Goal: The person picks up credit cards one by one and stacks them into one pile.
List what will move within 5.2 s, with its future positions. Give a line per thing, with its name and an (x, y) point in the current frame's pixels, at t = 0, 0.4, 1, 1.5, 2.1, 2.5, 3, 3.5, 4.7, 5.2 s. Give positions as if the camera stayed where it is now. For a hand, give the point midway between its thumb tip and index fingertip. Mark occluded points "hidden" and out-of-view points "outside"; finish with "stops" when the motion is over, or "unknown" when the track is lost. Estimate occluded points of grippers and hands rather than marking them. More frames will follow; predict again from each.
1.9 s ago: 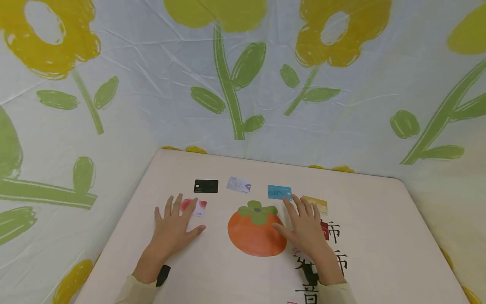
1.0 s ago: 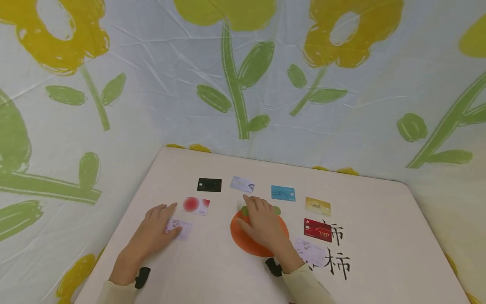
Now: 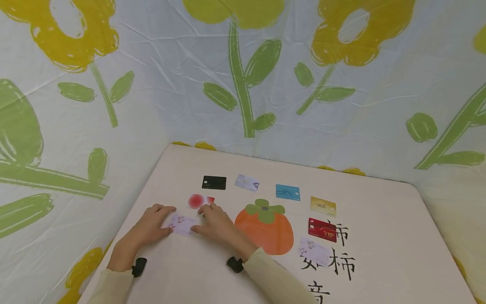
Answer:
pale pink floral card: (182, 225) (182, 225) (182, 224) (183, 225) (184, 223) (198, 221) (225, 215) (254, 216) (268, 216) (268, 216)
left hand: (181, 220) (181, 222) (181, 221) (181, 220) (181, 218) (195, 216) (223, 210) (250, 212) (266, 212) (266, 211)
right hand: (204, 221) (203, 229) (203, 229) (203, 224) (207, 220) (220, 217) (247, 212) (274, 212) (288, 213) (288, 212)

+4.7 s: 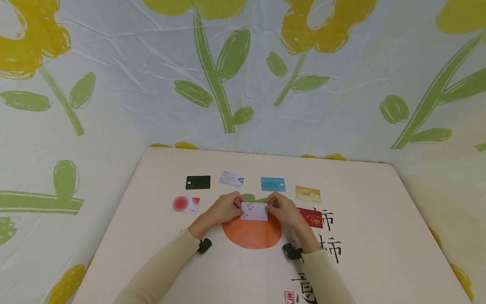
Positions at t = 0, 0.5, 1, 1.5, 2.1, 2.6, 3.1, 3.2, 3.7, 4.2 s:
left hand: (253, 207) (252, 207) (247, 205) (220, 200) (191, 196) (182, 199) stops
right hand: (274, 206) (274, 205) (271, 203) (252, 199) (228, 194) (209, 197) (204, 203) stops

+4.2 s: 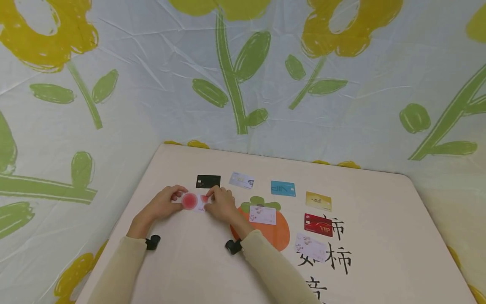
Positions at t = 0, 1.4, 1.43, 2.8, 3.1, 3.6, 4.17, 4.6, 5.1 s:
white card with red circle: (194, 202) (201, 202) (202, 202) (250, 207) (260, 212) (264, 213) stops
left hand: (193, 200) (198, 198) (199, 198) (248, 203) (258, 208) stops
right hand: (214, 201) (222, 198) (222, 198) (271, 205) (281, 209) (285, 210) stops

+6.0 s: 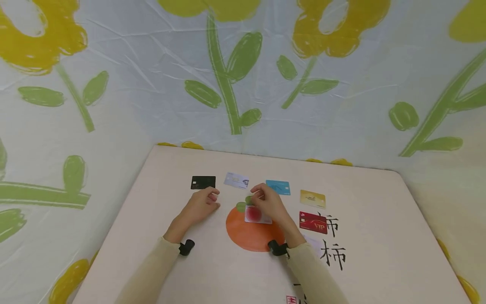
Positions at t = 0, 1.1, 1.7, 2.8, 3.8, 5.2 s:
black card: (204, 182) (203, 182) (203, 182) (203, 181) (216, 184) (251, 200)
left hand: (227, 199) (202, 182) (201, 181) (201, 181) (214, 184) (249, 200)
right hand: (260, 195) (223, 179) (221, 181) (222, 180) (236, 182) (273, 200)

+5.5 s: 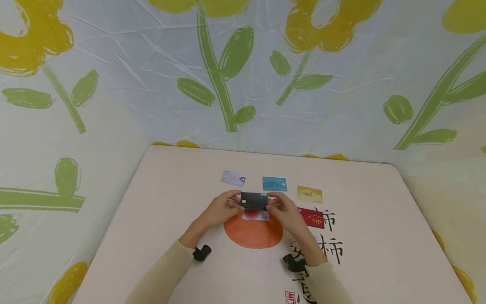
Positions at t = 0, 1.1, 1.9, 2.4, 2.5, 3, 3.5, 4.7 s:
black card: (254, 201) (256, 210) stops
left hand: (251, 200) (254, 209) (253, 210) (253, 210) (253, 211) (253, 210) (250, 205) (232, 174)
right hand: (275, 200) (277, 209) (276, 210) (276, 210) (276, 211) (276, 211) (275, 204) (252, 175)

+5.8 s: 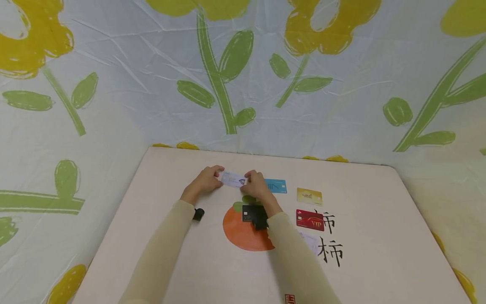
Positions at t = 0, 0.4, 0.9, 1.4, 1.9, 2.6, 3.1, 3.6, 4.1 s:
lavender card with purple emblem: (232, 180) (233, 180) (233, 179) (234, 178) (236, 180) (245, 189) (251, 200) (256, 208) (256, 212)
left hand: (231, 177) (231, 176) (230, 177) (230, 177) (233, 179) (241, 189) (247, 200) (252, 208) (253, 212)
right hand: (251, 182) (251, 182) (251, 181) (252, 179) (254, 179) (266, 186) (272, 198) (276, 205) (276, 209)

